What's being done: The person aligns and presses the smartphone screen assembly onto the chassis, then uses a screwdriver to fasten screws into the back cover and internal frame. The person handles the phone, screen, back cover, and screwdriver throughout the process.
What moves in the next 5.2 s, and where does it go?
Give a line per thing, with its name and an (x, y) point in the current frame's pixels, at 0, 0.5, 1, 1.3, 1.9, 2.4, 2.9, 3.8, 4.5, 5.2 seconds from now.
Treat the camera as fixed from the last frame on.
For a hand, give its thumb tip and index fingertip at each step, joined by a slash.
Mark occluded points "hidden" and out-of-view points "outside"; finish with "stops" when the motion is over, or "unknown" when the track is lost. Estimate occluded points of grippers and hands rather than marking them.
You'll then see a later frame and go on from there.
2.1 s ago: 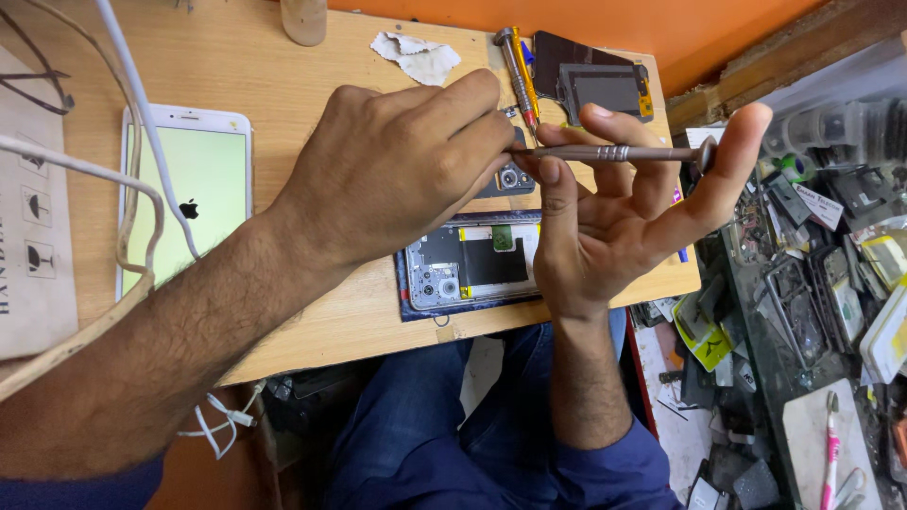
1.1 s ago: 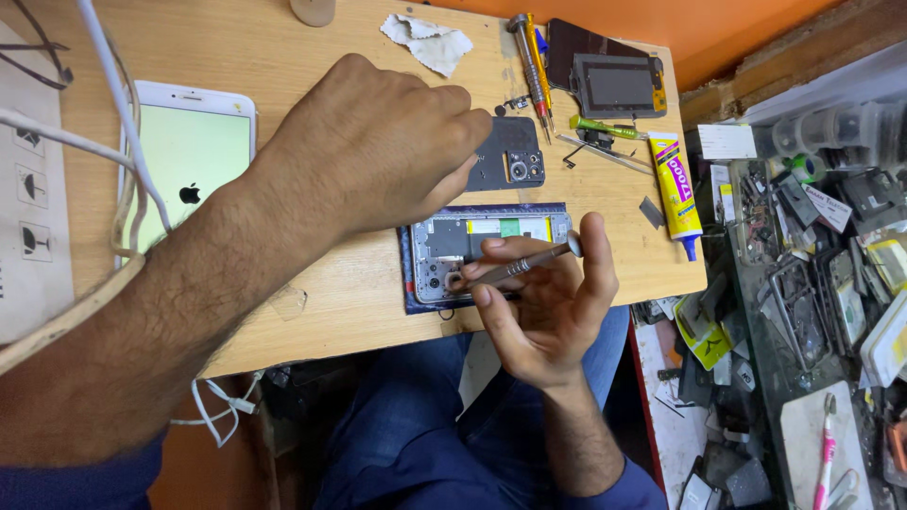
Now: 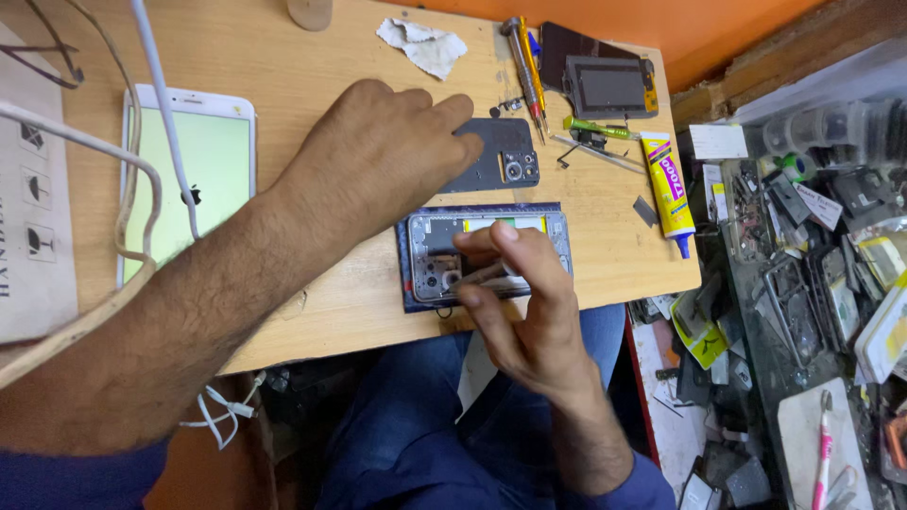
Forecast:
silver precision screwdriver: (479, 276) (472, 283) (474, 276) (575, 109) (568, 100) (592, 111) (602, 122) (498, 232) (483, 223) (474, 236)
left hand: (442, 155)/(436, 150) (450, 162)/(439, 161) (444, 165)/(434, 156) (447, 157)/(437, 153) (456, 142)/(446, 132) (480, 144)/(465, 138) (482, 168)/(472, 123) (443, 124)/(428, 97) (423, 104)/(417, 79) (419, 102)/(415, 79)
right hand: (463, 289)/(506, 235) (465, 291)/(487, 238) (460, 299)/(484, 220) (526, 138)/(639, 45) (526, 120)/(637, 36) (551, 122)/(696, 45) (558, 132)/(722, 70) (469, 252)/(549, 196) (453, 231)/(519, 177) (441, 246)/(516, 204)

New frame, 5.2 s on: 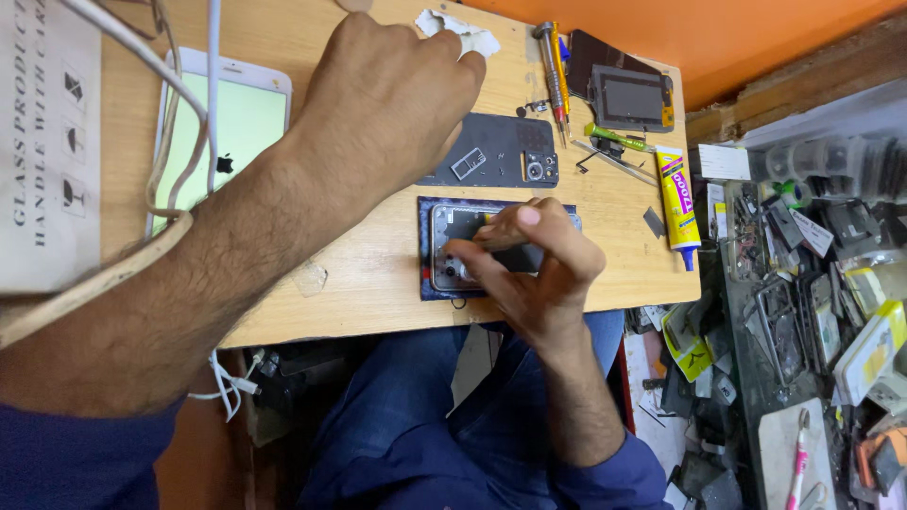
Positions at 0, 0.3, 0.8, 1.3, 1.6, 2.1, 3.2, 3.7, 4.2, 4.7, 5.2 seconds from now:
silver precision screwdriver: (493, 237) (572, 167) (569, 117) (569, 117) (602, 122) (624, 127) (628, 133) (606, 200) (507, 228) (507, 226) (487, 238)
left hand: (441, 104)/(439, 82) (441, 110)/(442, 83) (440, 126)/(439, 92) (445, 122)/(442, 96) (476, 142)/(465, 114) (513, 168)/(491, 146) (522, 161)/(498, 148) (467, 141)/(480, 105) (460, 118)/(452, 93) stops
right hand: (456, 246)/(541, 206) (521, 187)/(629, 112) (540, 135)/(624, 68) (533, 138)/(620, 67) (558, 131)/(681, 74) (575, 138)/(719, 89) (574, 141)/(728, 94) (551, 199)/(719, 176) (474, 252)/(567, 190) (471, 249)/(563, 187) (454, 250)/(525, 202)

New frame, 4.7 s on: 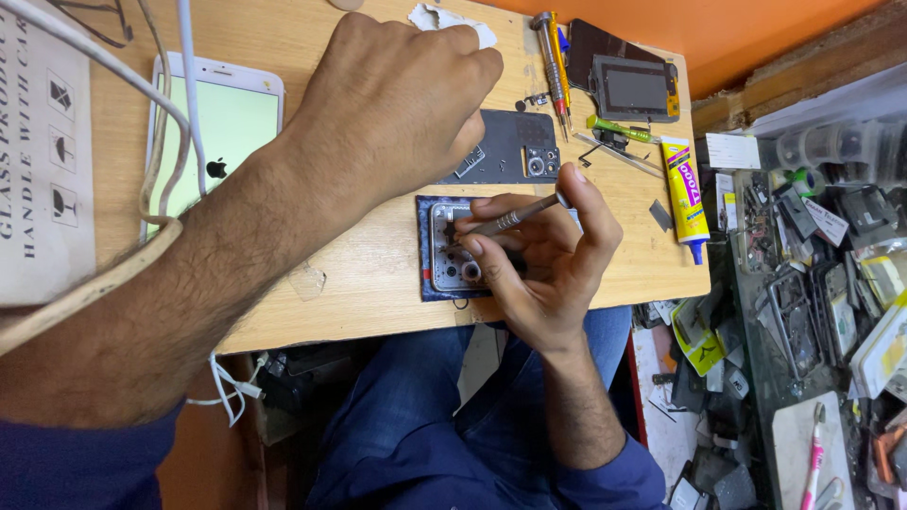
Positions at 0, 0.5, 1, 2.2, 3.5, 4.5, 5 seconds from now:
silver precision screwdriver: (510, 220) (490, 232) (493, 234) (463, 246) (615, 106) (548, 247) (502, 251)
left hand: (463, 108)/(455, 84) (460, 107)/(453, 77) (455, 104)/(447, 78) (452, 64)/(444, 62) (510, 165)/(486, 144) (468, 133)/(466, 107) (466, 98)/(469, 64)
right hand: (474, 243)/(568, 180) (457, 244)/(529, 194) (447, 236)/(517, 169) (456, 266)/(467, 185) (575, 118)/(711, 47) (508, 257)/(645, 209) (471, 273)/(561, 218)

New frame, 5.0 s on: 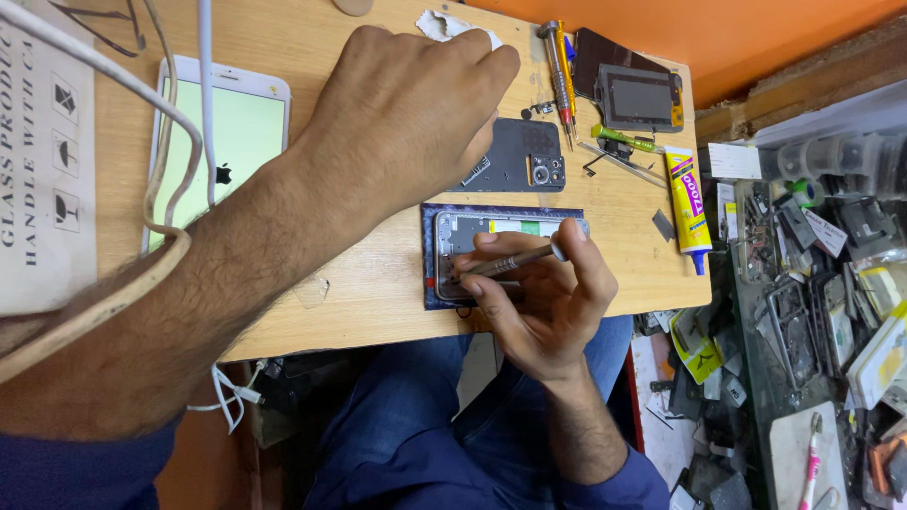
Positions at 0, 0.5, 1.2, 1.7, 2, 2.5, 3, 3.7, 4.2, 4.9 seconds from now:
silver precision screwdriver: (507, 262) (484, 269) (479, 269) (474, 276) (479, 266) (547, 113) (589, 108) (631, 117) (653, 117) (504, 198)
left hand: (473, 107)/(477, 74) (474, 100)/(470, 70) (473, 87)/(467, 66) (472, 76)/(469, 63) (478, 85)/(461, 68) (476, 97)/(457, 76) (492, 115)/(472, 98) (522, 150)/(495, 138) (546, 165)/(505, 114) (524, 29)/(500, 23)
right hand: (476, 283)/(569, 231) (469, 279)/(511, 226) (489, 287)/(501, 245) (477, 272)/(463, 226) (472, 285)/(503, 205) (513, 143)/(606, 38) (546, 119)/(674, 37) (587, 120)/(730, 73) (620, 120)/(775, 83) (476, 227)/(558, 151)

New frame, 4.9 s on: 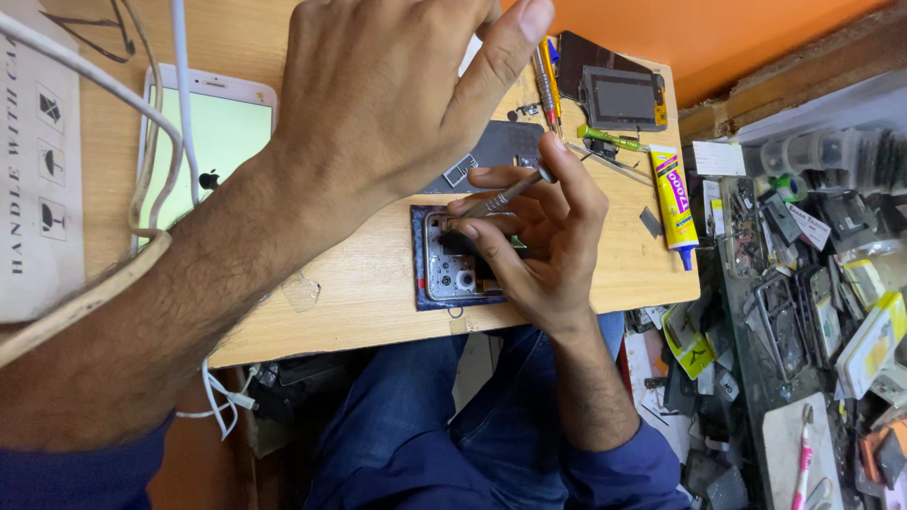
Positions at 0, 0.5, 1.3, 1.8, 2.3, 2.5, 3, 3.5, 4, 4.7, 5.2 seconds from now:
silver precision screwdriver: (499, 200) (474, 215) (470, 214) (580, 104) (541, 128) (560, 123) (605, 123) (598, 135) (690, 228) (631, 206) (628, 207)
left hand: (516, 35)/(492, 28) outside/(459, 26) (460, 79)/(432, 61) (453, 96)/(427, 76) (456, 102)/(435, 78) (468, 119)/(451, 94) (497, 171)/(483, 160) (497, 183)/(481, 149) (484, 139)/(462, 120) (466, 136)/(431, 128) (472, 140)/(437, 125)
right hand: (471, 228)/(550, 153) (456, 229)/(498, 163) (467, 222)/(468, 163) (538, 132)/(655, 39) (509, 154)/(587, 62) (522, 143)/(622, 47) (569, 128)/(708, 63) (565, 134)/(720, 82) (665, 226)/(785, 218) (595, 219)/(696, 183) (592, 213)/(672, 179)

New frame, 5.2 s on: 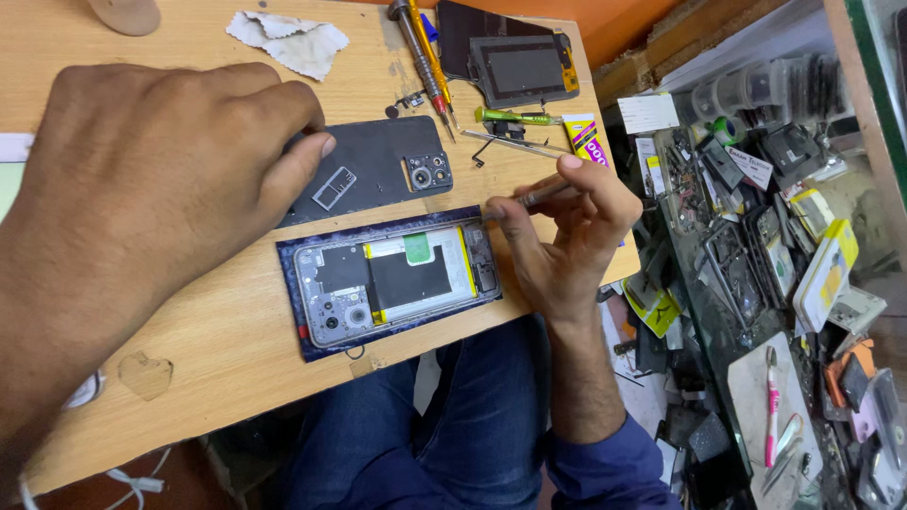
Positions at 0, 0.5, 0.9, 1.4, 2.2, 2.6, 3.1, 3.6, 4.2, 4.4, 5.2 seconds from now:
silver precision screwdriver: (530, 198) (540, 198) (529, 187) (520, 191) (445, 145) (491, 118) (494, 119) (501, 144) (486, 162) (487, 166) (604, 190)
left hand: (322, 156)/(279, 145) (309, 169)/(294, 161) (332, 190)/(303, 171) (332, 182)/(290, 165) (329, 190)/(301, 166) (379, 211)/(349, 187) (381, 195)/(354, 181) (379, 196)/(344, 186) (376, 199)/(344, 173) (374, 195)/(344, 174) (376, 242)/(368, 187)
right hand: (497, 208)/(566, 161) (502, 195)/(570, 153) (499, 204)/(570, 136) (498, 209)/(576, 131) (421, 171)/(494, 78) (445, 144)/(597, 36) (444, 150)/(600, 52) (448, 165)/(620, 83) (439, 176)/(582, 129) (437, 178)/(580, 138) (553, 190)/(706, 153)

